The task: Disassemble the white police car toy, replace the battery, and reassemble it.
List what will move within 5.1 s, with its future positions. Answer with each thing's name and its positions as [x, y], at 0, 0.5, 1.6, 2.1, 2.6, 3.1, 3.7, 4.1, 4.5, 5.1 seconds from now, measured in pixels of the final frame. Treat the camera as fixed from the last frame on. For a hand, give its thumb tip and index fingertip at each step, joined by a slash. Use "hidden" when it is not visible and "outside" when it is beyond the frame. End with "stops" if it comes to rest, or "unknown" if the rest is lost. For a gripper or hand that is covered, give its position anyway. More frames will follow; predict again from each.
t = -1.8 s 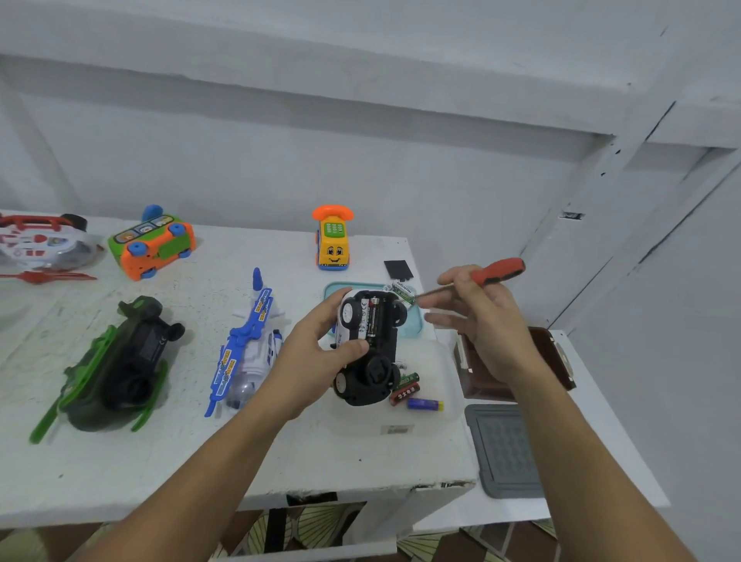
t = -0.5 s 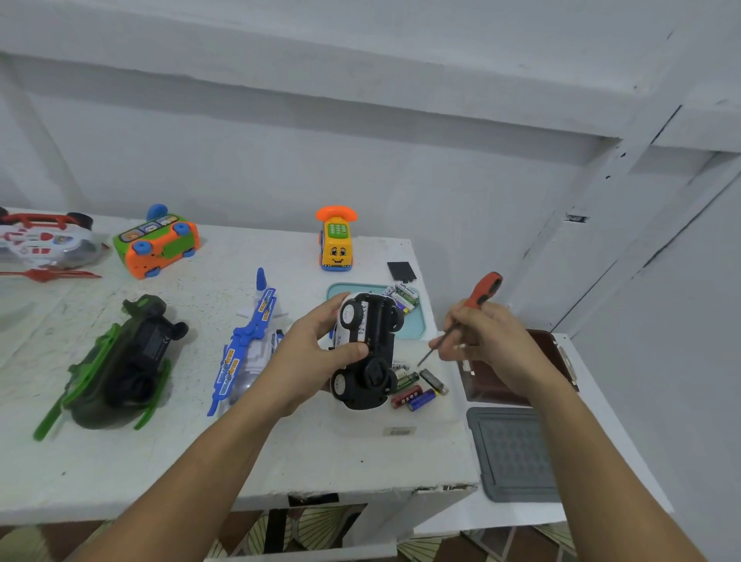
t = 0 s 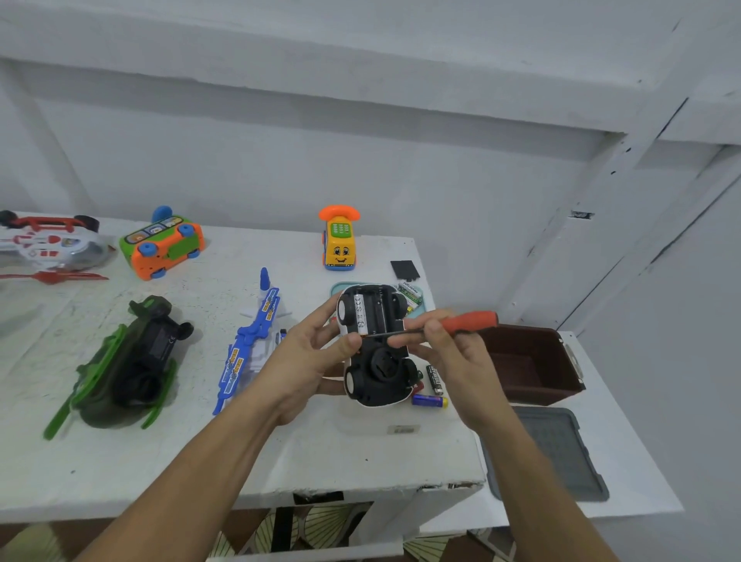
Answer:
white and black police car toy: [376, 345] [379, 343] [375, 350] [369, 352] [358, 311] [318, 254] [288, 224] [296, 225] [314, 234] [318, 240]
red-handled screwdriver: [454, 324] [472, 331] [471, 266] [492, 286] [472, 261] [404, 242] [363, 234] [358, 239] stops
white AA battery: [360, 313] [366, 311] [380, 326] [408, 359] [425, 391] stops
left hand: [364, 337]/[358, 291] [362, 332]/[359, 294] [370, 344]/[361, 285] [371, 343]/[366, 289] [344, 298]/[336, 257] [296, 247]/[291, 216] [267, 214]/[261, 190] [276, 217]/[277, 193] [294, 225]/[295, 200] [298, 228]/[295, 202]
right hand: [429, 316]/[410, 325] [447, 311]/[424, 325] [440, 263]/[428, 283] [469, 294]/[460, 313] [456, 271]/[451, 290] [406, 253]/[405, 256] [365, 236]/[379, 253] [384, 254]/[388, 254] [389, 285]/[396, 288] [394, 261]/[395, 255]

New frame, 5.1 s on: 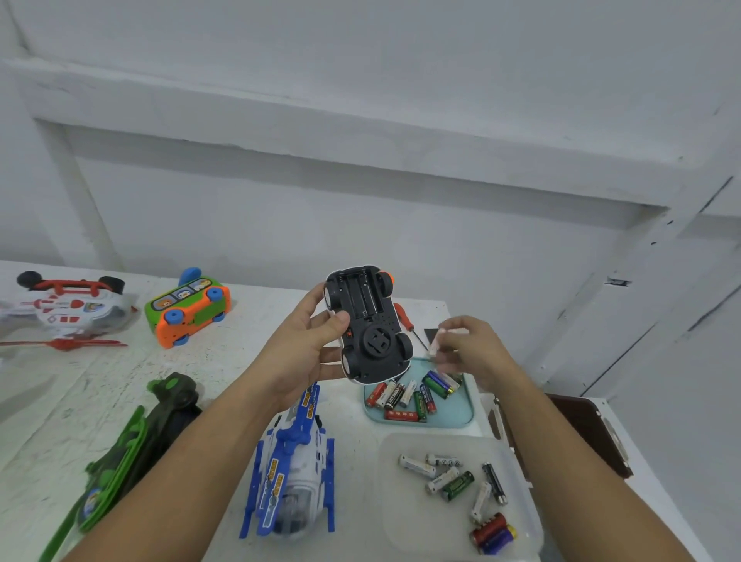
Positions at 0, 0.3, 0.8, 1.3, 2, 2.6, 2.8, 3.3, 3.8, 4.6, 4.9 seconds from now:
white and black police car toy: [367, 324] [374, 327] [373, 328] [377, 326] [375, 312] [367, 315] [368, 320] [373, 327] [378, 328] [360, 319] [359, 318]
white AA battery: [434, 345] [422, 282] [364, 293] [362, 297] [354, 287] [345, 289] [346, 294] [354, 298] [361, 299] [340, 292] [338, 291]
white AA battery: hidden hidden hidden hidden hidden hidden [413, 359] [373, 298] [371, 299] [350, 289] [348, 288]
white AA battery: hidden hidden hidden hidden [387, 390] [387, 390] [387, 390] [387, 390] [387, 390] [387, 390] [385, 371]
left hand: [347, 314]/[342, 281] [354, 316]/[344, 282] [357, 311]/[354, 280] [355, 309]/[354, 279] [351, 298]/[347, 273] [341, 303]/[338, 276] [341, 306]/[339, 279] [349, 309]/[347, 282] [354, 309]/[350, 281] [335, 306]/[333, 278] [332, 305]/[330, 277]
right hand: [439, 340]/[438, 332] [421, 282]/[434, 270] [367, 293]/[363, 299] [372, 308]/[361, 294] [411, 273]/[396, 269] [400, 381]/[412, 380] [415, 349]/[419, 348] [373, 282]/[380, 279] [360, 288]/[369, 281] [397, 349]/[402, 355] [369, 400]/[386, 389]

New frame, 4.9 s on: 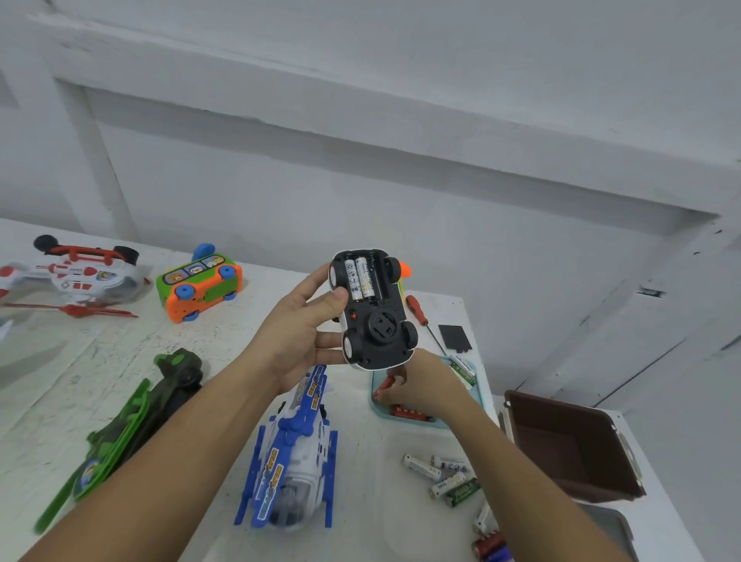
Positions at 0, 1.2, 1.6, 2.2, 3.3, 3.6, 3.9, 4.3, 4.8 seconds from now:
white and black police car toy: [373, 309] [380, 322] [378, 317] [380, 310] [393, 306] [395, 307] [398, 310] [396, 313] [397, 317]
black battery cover: [455, 337] hidden hidden hidden [459, 320] [457, 255] [405, 273] [394, 278] [394, 282]
white AA battery: [353, 279] [364, 290] [361, 285] [359, 281] [374, 278] [376, 278] [379, 280] hidden hidden
white AA battery: [364, 277] [375, 288] [372, 283] [369, 278] [384, 276] [387, 276] hidden hidden hidden
white AA battery: [397, 369] [393, 289] [384, 281] [380, 275] [397, 272] [401, 273] hidden hidden hidden
left hand: [346, 293]/[346, 264] [357, 303]/[357, 272] [355, 299]/[355, 268] [356, 292]/[353, 265] [370, 288]/[367, 260] [373, 290]/[370, 263] [376, 292]/[371, 263] stops
right hand: [376, 395]/[395, 385] [403, 307]/[379, 267] [393, 290]/[383, 277] [399, 284]/[378, 274] [467, 333]/[473, 323] [465, 270]/[470, 255] [419, 290]/[422, 265] [407, 296]/[413, 272] [406, 296]/[402, 272]

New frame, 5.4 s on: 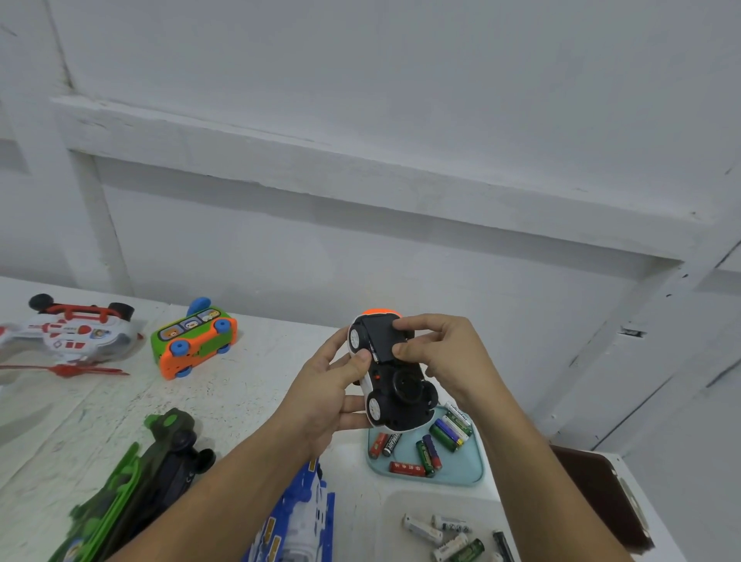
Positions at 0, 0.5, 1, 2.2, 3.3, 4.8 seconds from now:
left hand: [372, 353]/[365, 328] [374, 346]/[374, 323] [378, 346]/[371, 319] [379, 343]/[379, 324] [382, 344]/[383, 322] [374, 347]/[371, 324]
right hand: [395, 350]/[392, 326] [392, 348]/[393, 323] [398, 344]/[394, 319] [399, 344]/[398, 320] [408, 351]/[408, 347] [427, 380]/[427, 365]

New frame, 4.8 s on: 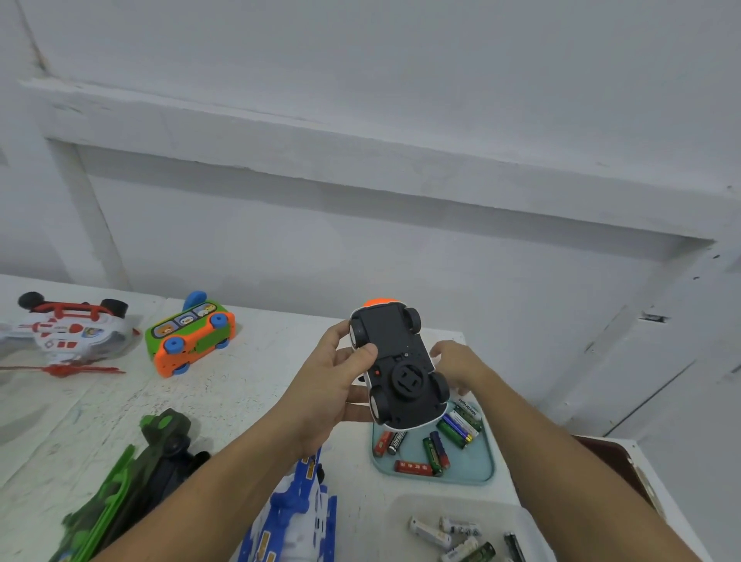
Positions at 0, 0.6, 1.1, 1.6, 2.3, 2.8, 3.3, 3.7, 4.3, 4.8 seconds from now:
white and black police car toy: [398, 365] [388, 361] [386, 360] [386, 357] [392, 368] [390, 363] [372, 355] [367, 361] [368, 366] [375, 367]
red-handled screwdriver: hidden [477, 276] [474, 317] [477, 327] [475, 329] [489, 292] [395, 306] [392, 312] [401, 315] [404, 310]
black battery cover: [388, 330] [376, 328] [370, 326] [370, 323] [378, 334] [374, 331] [356, 322] [351, 328] [359, 334] [361, 333]
left hand: [374, 346]/[372, 321] [362, 344]/[357, 316] [361, 345]/[356, 320] [359, 342]/[358, 320] [363, 346]/[361, 323] [361, 344]/[360, 325] [347, 340]/[336, 317] [348, 348]/[328, 321] [351, 351]/[327, 326] [356, 352]/[332, 325]
right hand: [434, 373]/[434, 358] [443, 288]/[468, 268] [429, 328]/[469, 297] [436, 328]/[472, 309] [435, 337]/[473, 309] [456, 294]/[478, 278] [381, 330]/[391, 332] [378, 333]/[384, 339] [388, 342]/[388, 341] [394, 340]/[391, 337]

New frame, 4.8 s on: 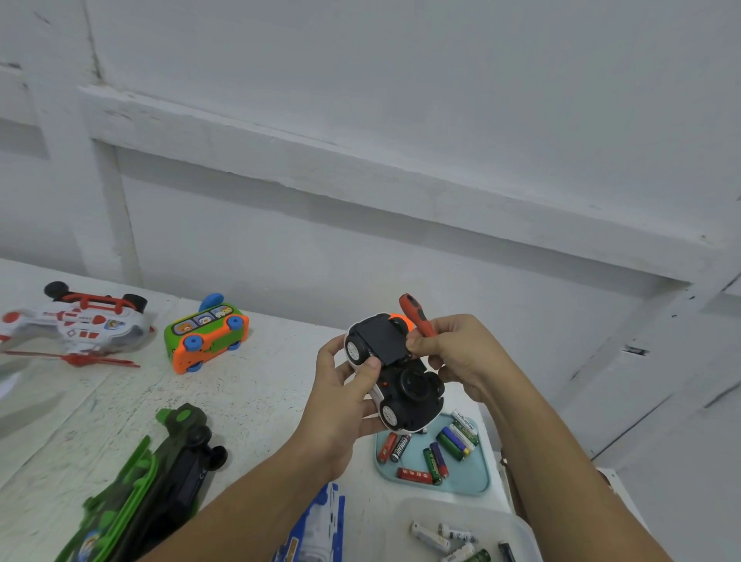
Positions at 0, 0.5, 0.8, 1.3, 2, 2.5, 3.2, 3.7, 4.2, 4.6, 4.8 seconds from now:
red-handled screwdriver: [421, 322] [416, 323] [410, 329] [411, 331] [471, 272] [474, 290] [469, 294] [460, 294] [451, 293] [446, 304] [454, 308]
left hand: [377, 357]/[357, 331] [376, 356]/[360, 331] [376, 356]/[362, 337] [381, 357]/[366, 339] [379, 363]/[365, 341] [373, 358]/[360, 336] [375, 359]/[361, 336] [378, 361]/[363, 337] [379, 361]/[366, 337] stops
right hand: [410, 350]/[408, 346] [402, 344]/[408, 347] [397, 347]/[408, 352] [395, 349]/[412, 350] [456, 276]/[431, 297] [454, 296]/[435, 317] [445, 302]/[430, 322] [440, 306]/[424, 316] [427, 304]/[450, 251] [457, 277]/[474, 259] [456, 279]/[481, 273]

